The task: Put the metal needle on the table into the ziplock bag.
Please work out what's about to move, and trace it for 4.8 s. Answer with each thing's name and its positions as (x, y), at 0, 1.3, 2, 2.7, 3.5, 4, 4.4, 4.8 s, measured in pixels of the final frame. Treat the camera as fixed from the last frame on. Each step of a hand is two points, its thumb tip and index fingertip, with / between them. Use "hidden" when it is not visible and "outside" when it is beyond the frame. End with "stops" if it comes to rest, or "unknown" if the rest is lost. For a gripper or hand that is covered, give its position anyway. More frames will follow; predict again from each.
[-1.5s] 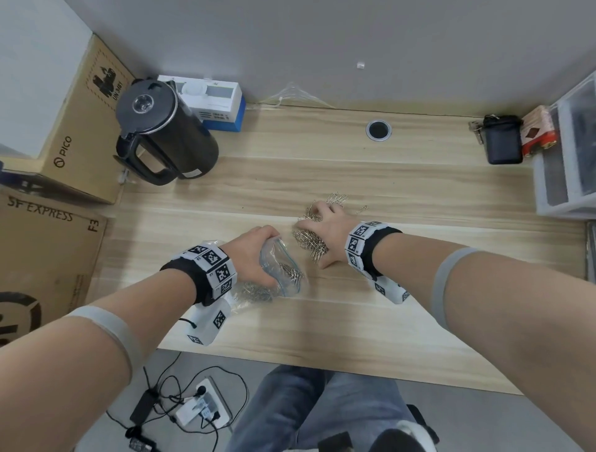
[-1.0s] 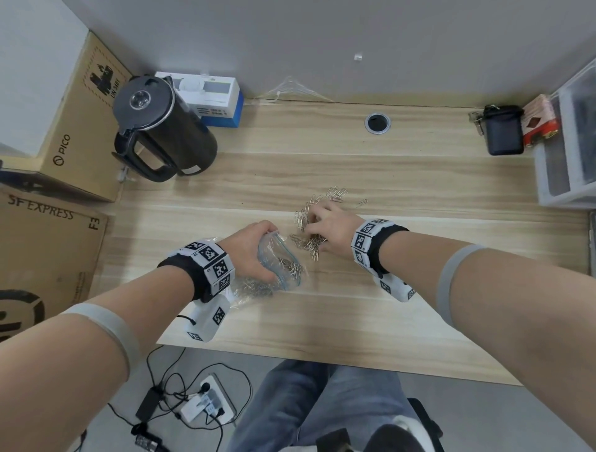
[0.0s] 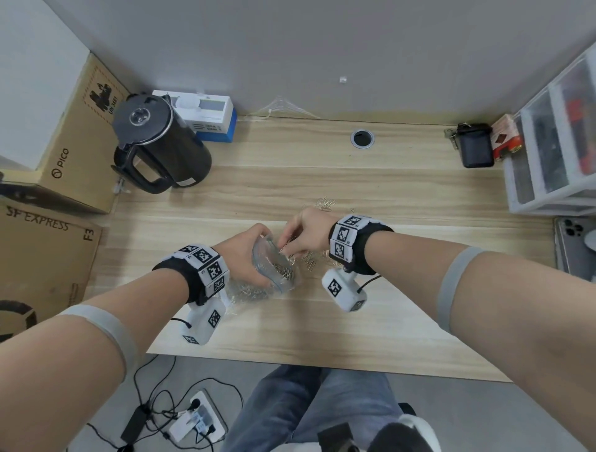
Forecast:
bunch of metal needles: (307, 255) (312, 239) (312, 239) (310, 239) (309, 240) (303, 244) stops
left hand: (273, 286)/(272, 239) (266, 279)/(271, 241) (264, 279)/(269, 241) (262, 280)/(265, 240) (256, 278)/(259, 242) stops
right hand: (285, 253)/(281, 250) (328, 254)/(324, 221) (344, 234)/(338, 235) (336, 219)/(328, 219) (328, 269)/(311, 220) (305, 272)/(299, 233) (304, 255)/(300, 244) (312, 244)/(306, 243)

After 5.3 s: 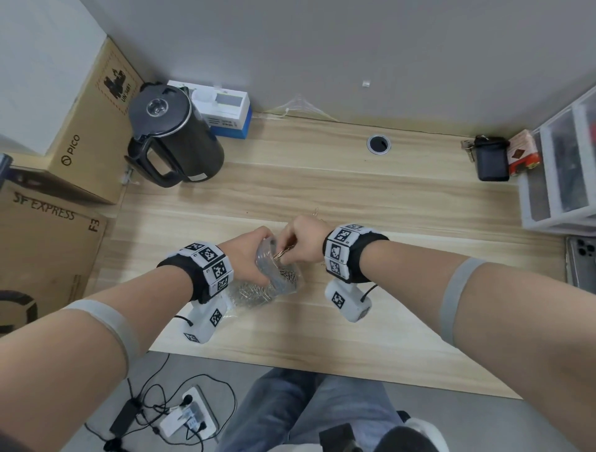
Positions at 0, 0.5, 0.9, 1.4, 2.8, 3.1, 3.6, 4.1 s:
bunch of metal needles: (282, 253) (313, 254) (319, 246) (314, 242) stops
right hand: (283, 260)/(279, 257) (302, 241)/(296, 232) (335, 273)/(328, 231) (323, 261)/(323, 225) (314, 284)/(313, 230) (307, 278)/(312, 225) (326, 275)/(317, 220) (318, 274)/(311, 218)

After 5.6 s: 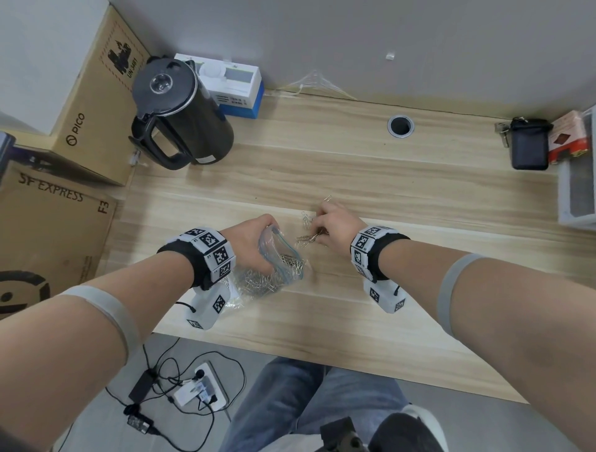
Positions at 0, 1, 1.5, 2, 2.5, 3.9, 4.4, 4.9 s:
bunch of metal needles: (312, 231) (285, 248) (333, 216) (326, 225) (321, 223) (309, 224) (301, 227) (301, 228)
left hand: (273, 271)/(278, 232) (274, 277)/(279, 231) (270, 279)/(275, 236) (271, 277)/(276, 235) (272, 275)/(275, 236) (265, 276)/(274, 245) stops
right hand: (317, 241)/(314, 236) (282, 262)/(273, 262) (289, 256)/(286, 258) (335, 255)/(340, 213) (327, 228)/(326, 196) (302, 242)/(305, 207) (295, 243)/(299, 219) (299, 234)/(299, 226)

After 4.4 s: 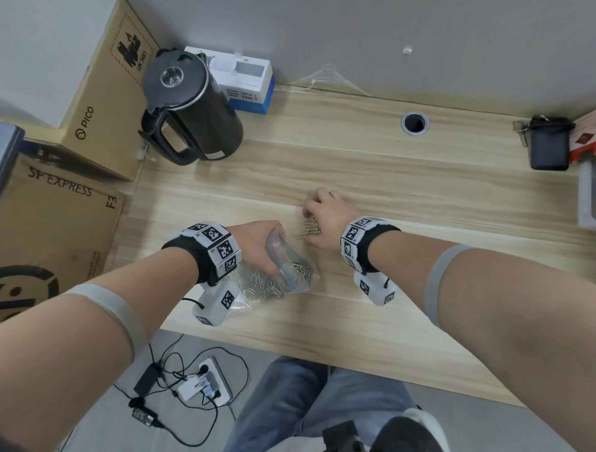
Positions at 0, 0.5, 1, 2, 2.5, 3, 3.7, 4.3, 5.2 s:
bunch of metal needles: (311, 226) (311, 227) (316, 226) (319, 227) (290, 254) (322, 228) (316, 228) (313, 224) (315, 229)
right hand: (305, 242)/(309, 217) (309, 233)/(309, 225) (314, 242)/(309, 223) (320, 235)/(318, 236) (281, 268)/(277, 262) (339, 220)/(315, 214) (332, 220)/(330, 224) (309, 238)/(314, 222) (321, 230)/(327, 234)

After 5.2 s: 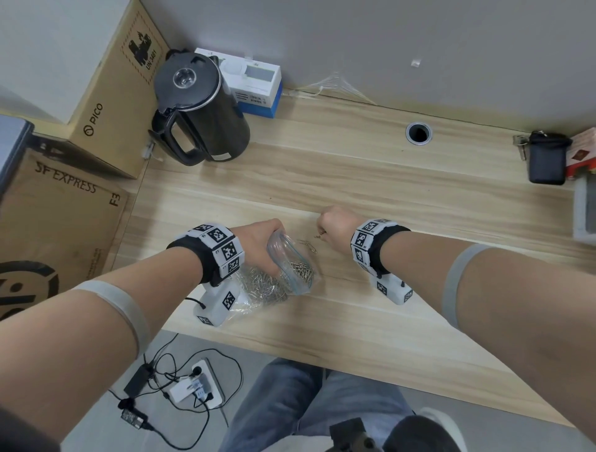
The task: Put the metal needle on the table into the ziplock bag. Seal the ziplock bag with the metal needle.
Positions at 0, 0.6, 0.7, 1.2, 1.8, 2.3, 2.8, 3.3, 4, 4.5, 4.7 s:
clear ziplock bag: (271, 280) (268, 280) (266, 282) (262, 286) (259, 288) (258, 288) (260, 287) (260, 287) (278, 276) (289, 264) (286, 263)
bunch of metal needles: (319, 234) (266, 285) (264, 287) (262, 291) (259, 294) (257, 293) (259, 293) (260, 294) (279, 280) (291, 267) (288, 267)
left hand: (281, 276)/(284, 241) (281, 280)/(283, 244) (278, 281)/(282, 247) (266, 284)/(274, 253) (262, 283)/(270, 252) (266, 284)/(271, 251) (267, 281)/(272, 248) (271, 280)/(275, 247) (292, 267)/(294, 232) (313, 261)/(302, 217) (312, 262)/(303, 217)
right hand: (325, 235)/(330, 238) (283, 270)/(285, 265) (282, 270)/(281, 269) (306, 240)/(307, 241) (328, 240)/(319, 240) (307, 246)/(300, 246) (312, 240)/(308, 245) (313, 238)/(301, 237) (306, 244)/(305, 221) (329, 237)/(337, 240) (336, 248)/(345, 251)

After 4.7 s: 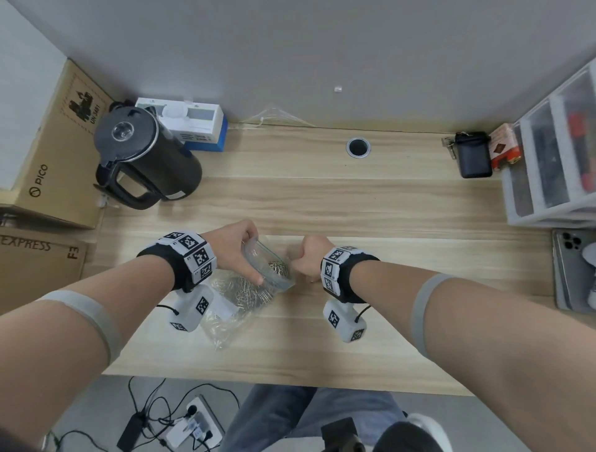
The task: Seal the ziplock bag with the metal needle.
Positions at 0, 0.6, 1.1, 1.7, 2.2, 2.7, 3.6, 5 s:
clear ziplock bag: (246, 290) (272, 261) (298, 207) (294, 219) (293, 226) (294, 231) (299, 233) (296, 224)
bunch of metal needles: (249, 294) (273, 272) (307, 227) (304, 234) (305, 237) (304, 241) (308, 242) (305, 238)
left hand: (266, 286)/(257, 242) (258, 243)/(254, 219) (275, 187)/(269, 187) (268, 198)/(259, 198) (271, 207)/(263, 210) (275, 211)/(272, 212) (291, 211)/(285, 215) (286, 200)/(288, 204)
right hand: (294, 266)/(304, 268) (305, 215)/(299, 220) (300, 168)/(311, 171) (283, 198)/(288, 198) (280, 204)/(283, 206) (286, 208)/(290, 209) (315, 209)/(315, 211) (307, 203)/(308, 200)

